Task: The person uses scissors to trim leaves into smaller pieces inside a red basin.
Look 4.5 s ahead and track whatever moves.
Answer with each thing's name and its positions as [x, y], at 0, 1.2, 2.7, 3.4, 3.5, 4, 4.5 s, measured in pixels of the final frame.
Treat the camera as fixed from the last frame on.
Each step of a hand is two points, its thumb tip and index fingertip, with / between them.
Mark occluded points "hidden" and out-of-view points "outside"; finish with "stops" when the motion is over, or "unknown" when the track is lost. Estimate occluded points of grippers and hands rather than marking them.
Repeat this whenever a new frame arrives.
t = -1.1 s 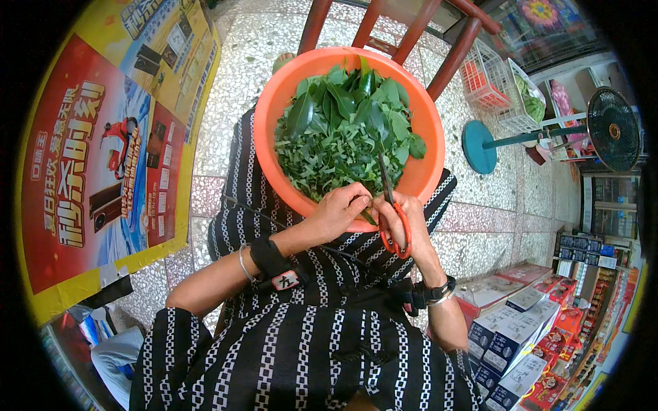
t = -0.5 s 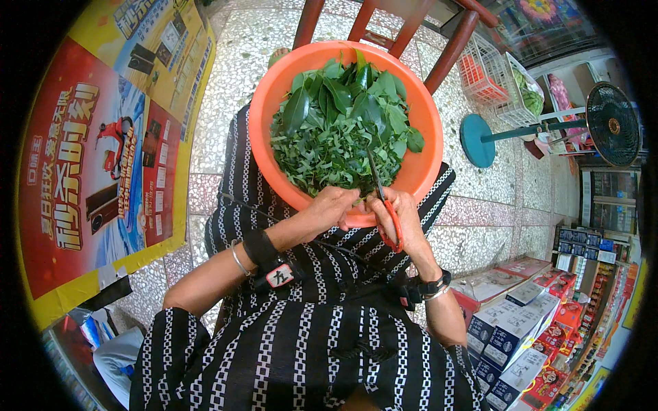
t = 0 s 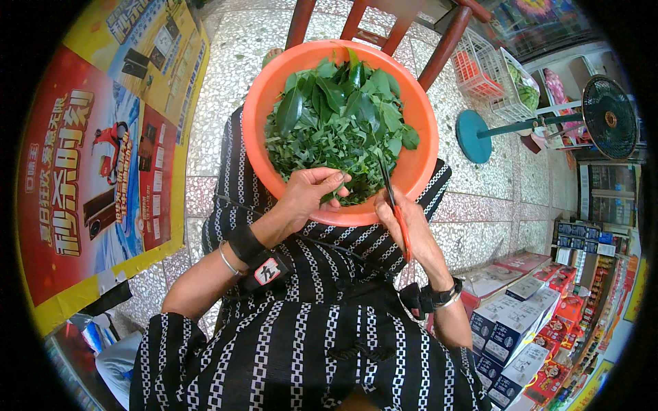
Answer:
orange-handled scissors: [394, 207] [374, 220] [379, 214] [379, 218] [377, 216] [388, 203] [378, 214]
green leaf: [332, 193] [341, 182] [346, 172] [346, 168] [351, 173] [347, 167] [349, 173]
right hand: [370, 204]/[382, 204] [353, 221]/[375, 222] [359, 208]/[378, 222] [356, 217]/[376, 211] [357, 214]/[376, 211] [367, 199]/[377, 214] [356, 210]/[372, 216]

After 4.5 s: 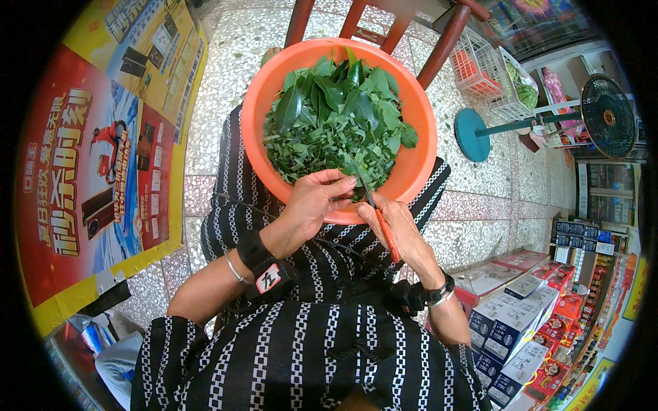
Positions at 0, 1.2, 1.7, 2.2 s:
left hand: [350, 177]/[349, 177] [349, 179]/[350, 176] [348, 182]/[347, 181] [318, 162]/[316, 142]

